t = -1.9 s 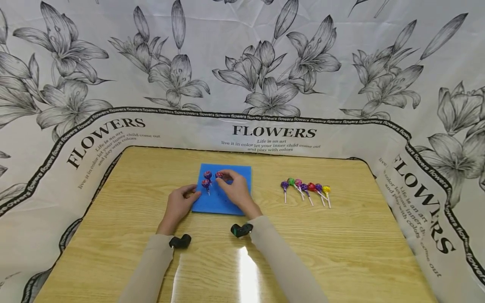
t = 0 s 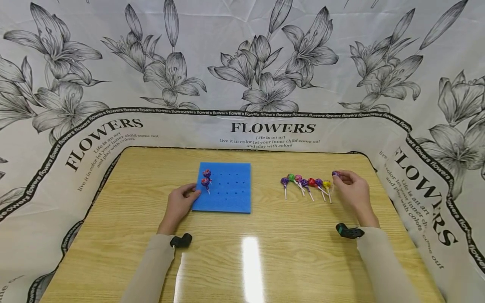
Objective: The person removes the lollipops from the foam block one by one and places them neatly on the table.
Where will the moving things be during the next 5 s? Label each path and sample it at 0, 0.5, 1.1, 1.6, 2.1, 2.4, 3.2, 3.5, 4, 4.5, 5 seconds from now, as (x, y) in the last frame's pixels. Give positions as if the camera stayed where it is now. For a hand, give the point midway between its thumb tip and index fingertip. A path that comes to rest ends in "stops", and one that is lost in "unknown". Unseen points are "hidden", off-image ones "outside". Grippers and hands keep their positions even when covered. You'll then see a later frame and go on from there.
purple-wrapped lollipop: (335, 175) (336, 185) (334, 186) stops
right hand: (341, 174) (343, 183) (341, 183) (341, 184) (346, 182) (345, 177) (270, 170) (248, 178) (222, 184) (212, 182) (210, 181)

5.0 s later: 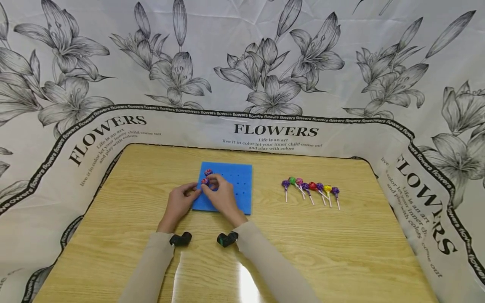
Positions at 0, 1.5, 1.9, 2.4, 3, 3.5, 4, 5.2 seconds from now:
purple-wrapped lollipop: (205, 183) (271, 168) (320, 172) (353, 187) (352, 198) (345, 193) stops
right hand: (212, 180) (275, 166) (324, 169) (359, 184) (357, 193) (350, 188) stops

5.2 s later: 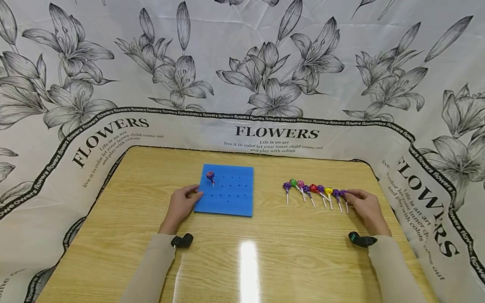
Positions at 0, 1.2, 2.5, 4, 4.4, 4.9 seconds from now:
purple-wrapped lollipop: (211, 178) (211, 178) (211, 177) (213, 171) (249, 170) (320, 175)
right hand: (352, 190) (286, 172) (219, 174) (220, 169) (256, 168) (325, 172)

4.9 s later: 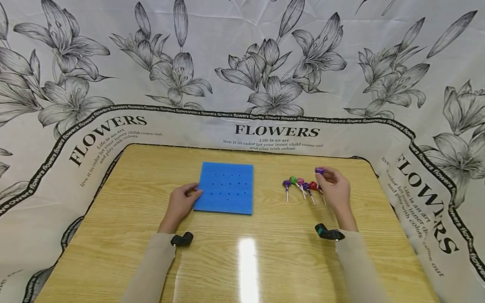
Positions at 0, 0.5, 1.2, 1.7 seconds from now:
purple-wrapped lollipop: (320, 173) (361, 185) (355, 192) (352, 195)
right hand: (325, 170) (366, 182) (362, 189) (359, 191)

